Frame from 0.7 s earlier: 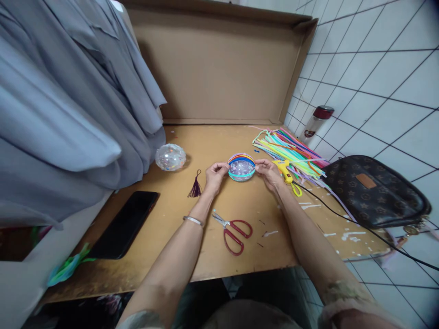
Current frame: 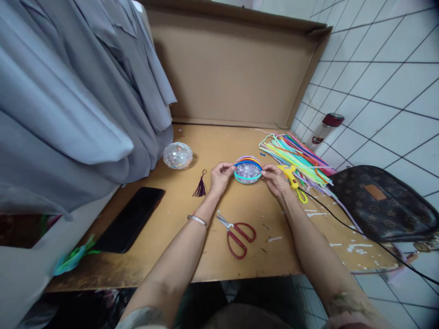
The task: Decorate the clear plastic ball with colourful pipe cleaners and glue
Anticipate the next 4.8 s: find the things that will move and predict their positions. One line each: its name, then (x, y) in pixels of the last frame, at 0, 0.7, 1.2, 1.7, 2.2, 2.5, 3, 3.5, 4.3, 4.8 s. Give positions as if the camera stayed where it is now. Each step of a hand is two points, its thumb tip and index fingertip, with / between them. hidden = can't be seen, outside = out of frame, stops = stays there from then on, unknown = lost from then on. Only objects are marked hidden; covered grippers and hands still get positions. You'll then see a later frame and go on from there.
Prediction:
pair of blue pipe cleaners: (248, 162) (248, 161) (248, 162) (251, 161) (249, 156) (251, 156) (247, 198) (248, 200) (246, 159) (240, 161)
left hand: (236, 168)/(233, 167) (236, 167)/(236, 168) (238, 170)/(233, 169) (237, 171)/(232, 168) (232, 160)/(233, 165) (243, 166)/(236, 167) (246, 170)/(239, 158) (241, 167)/(237, 160) (239, 164)/(240, 160) (246, 165)/(241, 170)
right hand: (260, 174)/(264, 170) (260, 173)/(263, 170) (260, 174)/(263, 170) (261, 174)/(264, 170) (260, 174)/(263, 170) (260, 173)/(263, 169) (257, 173)/(259, 170) (258, 188)/(254, 187) (259, 174)/(261, 175) (256, 177)/(257, 177)

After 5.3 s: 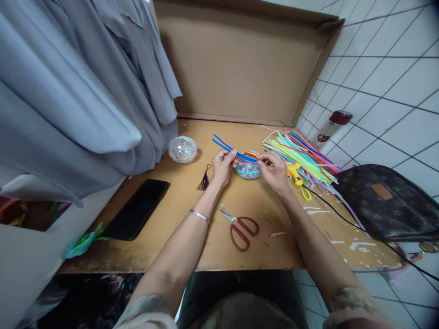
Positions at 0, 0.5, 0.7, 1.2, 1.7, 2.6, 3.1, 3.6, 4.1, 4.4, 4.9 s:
pair of blue pipe cleaners: (235, 152) (228, 151) (233, 154) (239, 153) (244, 156) (235, 152) (236, 152) (243, 152) (244, 148) (245, 148) (247, 147)
left hand: (238, 149)/(231, 158) (234, 147)/(227, 157) (234, 150)/(229, 154) (234, 147)/(232, 157) (241, 153)/(244, 152) (217, 143)/(217, 149) (218, 144)/(218, 150) (223, 150)/(223, 160) (225, 143)/(225, 154) (229, 145)/(230, 152) (230, 150)/(234, 147)
right hand: (259, 161)/(256, 161) (240, 159)/(237, 159) (245, 161)/(241, 159) (251, 157)/(247, 154) (249, 159)/(241, 157) (256, 152)/(252, 154) (257, 148)/(258, 161) (262, 146)/(260, 156) (267, 145)/(265, 154) stops

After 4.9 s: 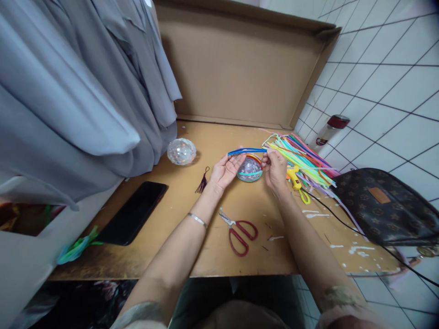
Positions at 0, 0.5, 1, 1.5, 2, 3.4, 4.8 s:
pair of blue pipe cleaners: (247, 150) (248, 156) (246, 156) (245, 158) (248, 151) (250, 159) (248, 161)
left hand: (230, 153)/(234, 150) (232, 154)/(235, 153) (239, 152)/(240, 152) (242, 162)/(242, 164) (236, 158)/(235, 165) (236, 162)/(239, 161) (237, 163)/(238, 170)
right hand: (268, 148)/(266, 156) (252, 159)/(250, 153) (253, 159)/(249, 159) (250, 161)/(248, 163) (263, 154)/(261, 158) (266, 167)/(261, 169) (259, 173)/(259, 172)

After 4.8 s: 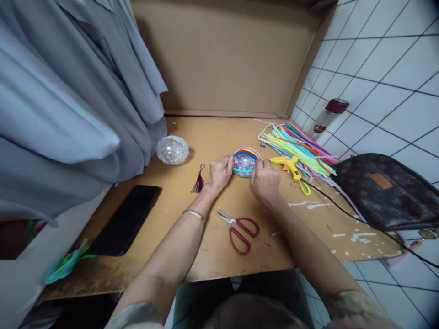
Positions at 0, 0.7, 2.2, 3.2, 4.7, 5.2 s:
left hand: (232, 158)/(235, 165) (234, 158)/(234, 160) (235, 160)/(231, 162) (236, 161)/(231, 158) (234, 161)/(233, 156) (232, 160)/(229, 155)

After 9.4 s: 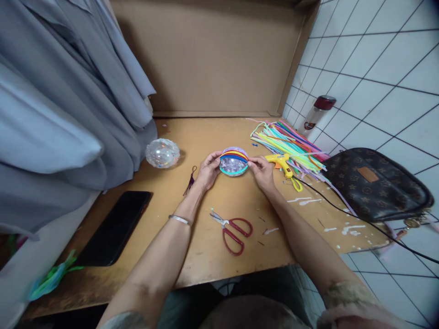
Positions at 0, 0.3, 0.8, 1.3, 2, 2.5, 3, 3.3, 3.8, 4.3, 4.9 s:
pair of blue pipe cleaners: (234, 156) (233, 157) (234, 157) (235, 156) (238, 157) (238, 157) (239, 158) (238, 158) (236, 151) (237, 151) (244, 144)
right hand: (248, 162)/(245, 161) (248, 162)/(246, 161) (248, 162)/(246, 161) (250, 162)/(249, 158) (252, 161)/(250, 162) (251, 160)/(251, 162) (254, 158)/(252, 168) (254, 159)/(252, 167) (255, 160)/(253, 165) (256, 158)/(252, 164) (262, 156)/(257, 162)

